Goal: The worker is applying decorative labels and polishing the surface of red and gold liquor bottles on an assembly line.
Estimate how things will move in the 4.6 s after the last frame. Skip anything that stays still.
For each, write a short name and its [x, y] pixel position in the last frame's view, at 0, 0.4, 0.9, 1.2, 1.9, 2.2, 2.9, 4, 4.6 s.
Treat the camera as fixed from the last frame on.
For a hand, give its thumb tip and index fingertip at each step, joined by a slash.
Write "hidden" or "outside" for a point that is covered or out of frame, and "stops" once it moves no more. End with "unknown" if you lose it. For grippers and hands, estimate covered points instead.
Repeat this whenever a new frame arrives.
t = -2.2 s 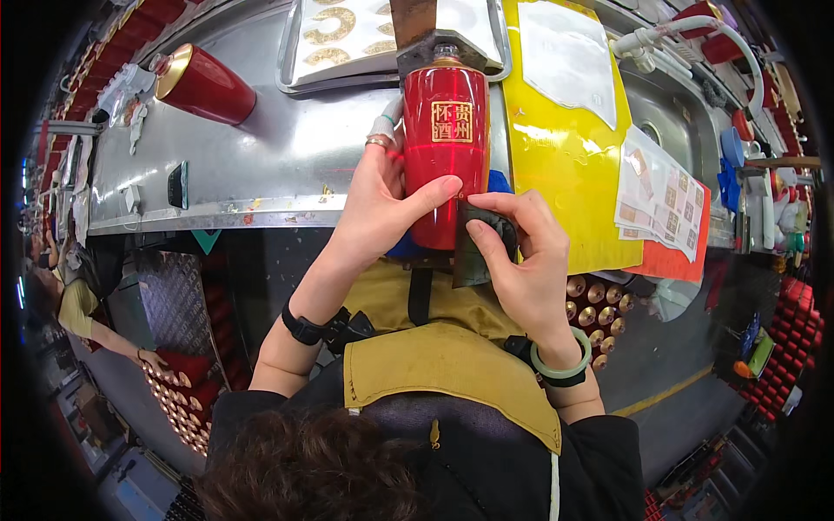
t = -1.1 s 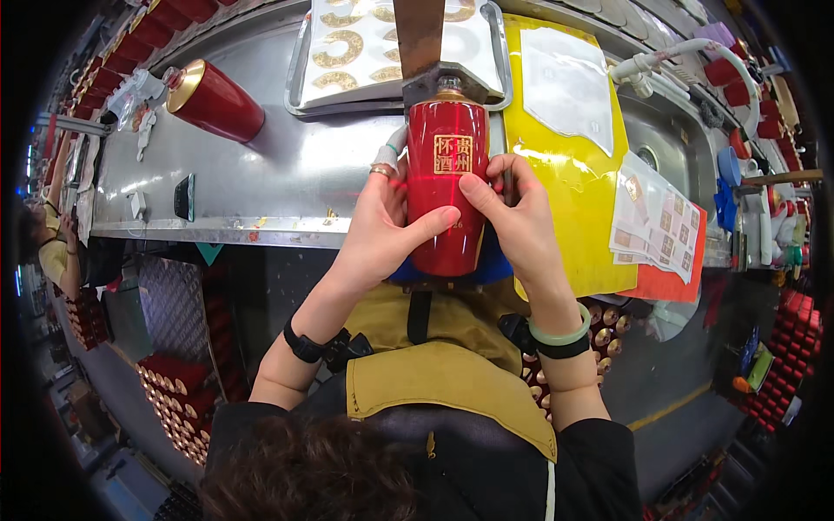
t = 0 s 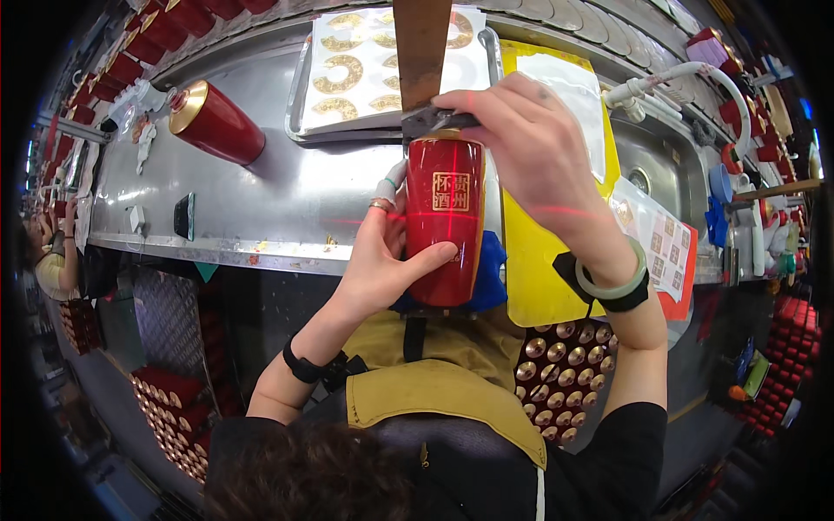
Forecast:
red and gold liquor bottle: [444, 215] [443, 216] [443, 212] [445, 218] [441, 219] [442, 237] [430, 208] [157, 108] [150, 104]
dark green scraper card: [456, 121] [480, 205] [467, 193] [459, 187] [439, 171] [399, 203] [508, 126] [609, 196] hidden
left hand: [456, 247]/[412, 162] [439, 185]/[413, 137] [430, 162]/[421, 131] [354, 142]/[404, 146] [356, 133]/[417, 149] [324, 146]/[395, 157] [405, 156]/[431, 170] [166, 88]/[148, 113] [237, 146]/[206, 108]
right hand: [475, 136]/[451, 111] [491, 213]/[483, 200] [446, 276]/[428, 258] [463, 163]/[443, 145] [454, 181]/[450, 162] [414, 206]/[398, 195] [503, 132]/[516, 104] [620, 197]/[623, 179] [492, 89]/[479, 72]

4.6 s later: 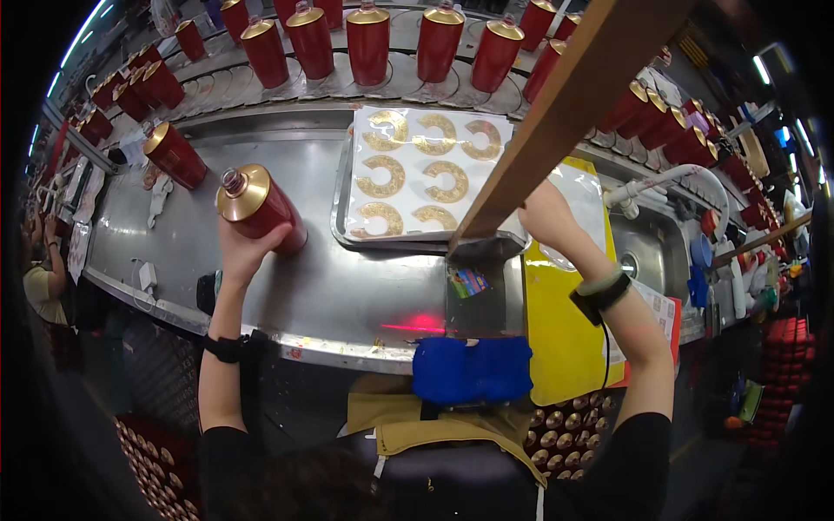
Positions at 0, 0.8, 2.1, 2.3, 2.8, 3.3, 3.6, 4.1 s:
red and gold liquor bottle: [259, 208] [376, 311] [370, 262] [373, 267] [383, 279] [411, 288] stops
dark green scraper card: hidden hidden [590, 333] [602, 328] [580, 326] [575, 322] [574, 325] [563, 329]
gold C-shaped decal: [481, 139] [504, 205] [604, 303] [606, 299] [585, 289] [576, 285] [569, 288] [545, 291]
left hand: [282, 235]/[246, 184] [411, 338]/[377, 287] [319, 235]/[358, 222] [311, 239]/[355, 223] [423, 310]/[386, 256] [421, 322]/[347, 268] [440, 328]/[376, 253] [436, 324]/[383, 260]
right hand: [518, 201]/[507, 184] [517, 199]/[533, 195] [590, 292]/[580, 271] [599, 287]/[591, 254] [567, 291]/[568, 247] [563, 284]/[573, 232] [556, 288]/[570, 231] [529, 300]/[546, 236]

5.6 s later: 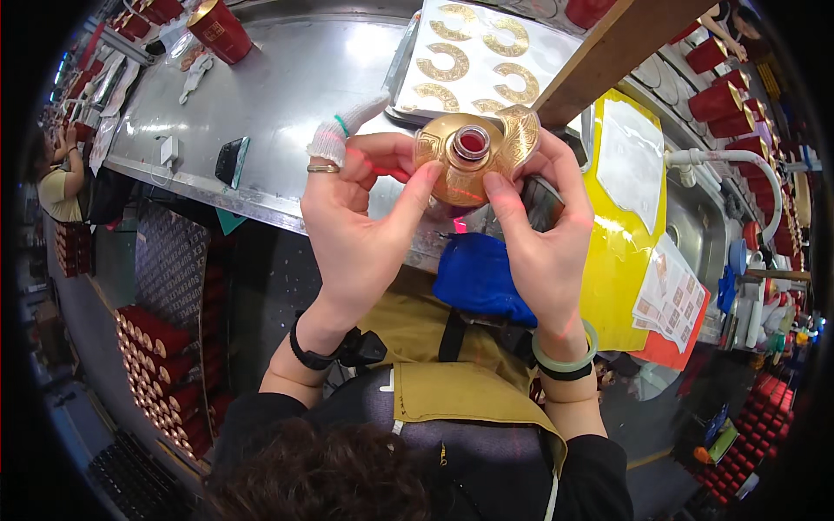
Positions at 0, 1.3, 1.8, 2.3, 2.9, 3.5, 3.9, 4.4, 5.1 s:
gold C-shaped decal: [490, 169] [491, 166] [491, 167] [492, 167] [491, 166] [500, 169] [501, 168] [511, 164] [509, 164]
right hand: [489, 182]/[519, 133] [493, 175]/[524, 131] [491, 176]/[523, 131] [492, 176]/[525, 130] [481, 181]/[517, 133] [467, 185]/[502, 123] [466, 186]/[505, 123] [474, 185]/[510, 124] [500, 184]/[517, 141]

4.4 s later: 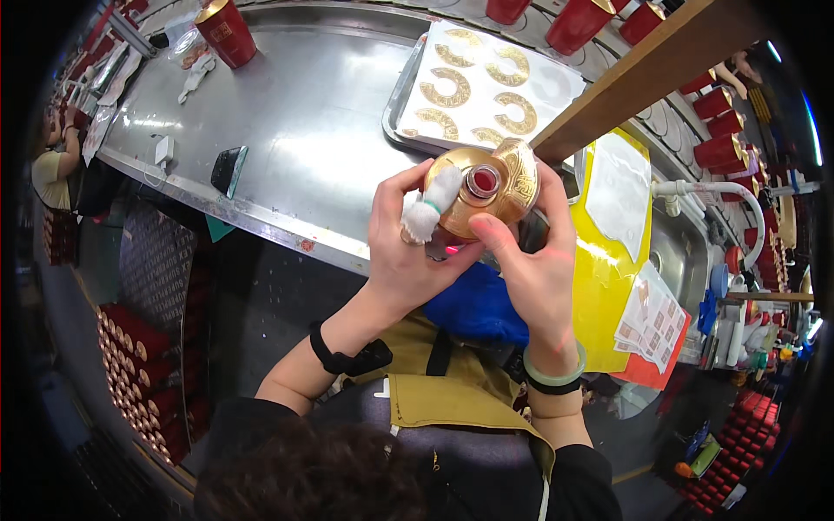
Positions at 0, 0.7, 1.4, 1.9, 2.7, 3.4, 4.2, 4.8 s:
red and gold liquor bottle: [472, 195] [471, 201] [462, 209] [461, 209] [468, 202] [450, 216] [454, 208] [462, 208]
dark green scraper card: [533, 231] [542, 246] [543, 245] [542, 243] [542, 239] [541, 250] [530, 263] [525, 242]
gold C-shaped decal: [508, 198] [506, 198] [497, 214] [498, 211] [491, 214] [445, 235] [450, 227] [459, 231]
left hand: [482, 237]/[444, 176] [500, 230]/[440, 162] [490, 257]/[446, 171] [469, 241]/[438, 173] [495, 230]/[443, 160] [470, 264]/[427, 173] [450, 264]/[441, 167] [456, 214]/[452, 154]
right hand: [474, 218]/[511, 160] [498, 218]/[517, 178] [492, 223]/[510, 191] unknown

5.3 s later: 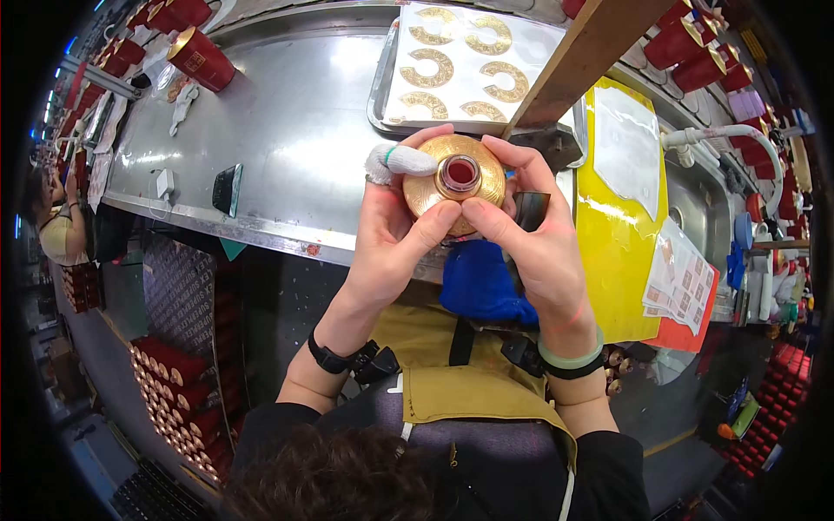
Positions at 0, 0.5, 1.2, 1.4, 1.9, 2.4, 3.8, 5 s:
dark green scraper card: [529, 211] [534, 213] [532, 221] [523, 222] [499, 224] [499, 223] [455, 272] [527, 200]
left hand: [456, 207]/[442, 133] [464, 235]/[420, 180] [446, 249]/[436, 210] [370, 204]/[376, 138] [411, 179]/[414, 128] [415, 181]/[418, 129] [496, 212]/[423, 166] [420, 156]/[458, 129]
right hand: [462, 207]/[479, 149] [477, 195]/[483, 145] [470, 201]/[487, 150] [431, 208]/[479, 144] [428, 207]/[476, 144] [434, 207]/[477, 144] [505, 293]/[472, 271] [464, 221]/[478, 153]

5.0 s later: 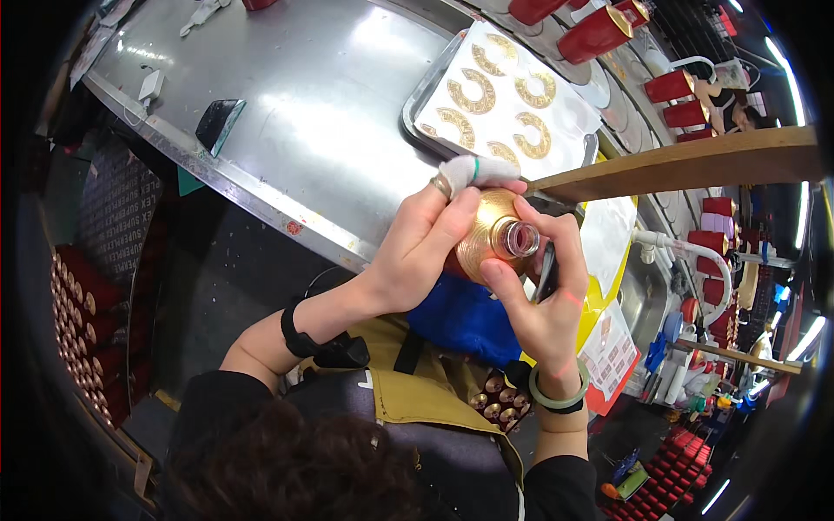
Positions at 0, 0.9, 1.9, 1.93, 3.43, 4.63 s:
dark green scraper card: [546, 270] [572, 266] [503, 268] [500, 268] [516, 288] hidden
left hand: [474, 194]/[512, 182] [494, 256]/[482, 208] [490, 274]/[493, 202] [488, 280]/[496, 202] [488, 292]/[496, 207] [486, 266]/[482, 190]
right hand: [480, 266]/[519, 211] [581, 288]/[582, 210] [505, 329]/[486, 314] [509, 322]/[493, 305] [531, 315]/[519, 302] [517, 329]/[505, 308]

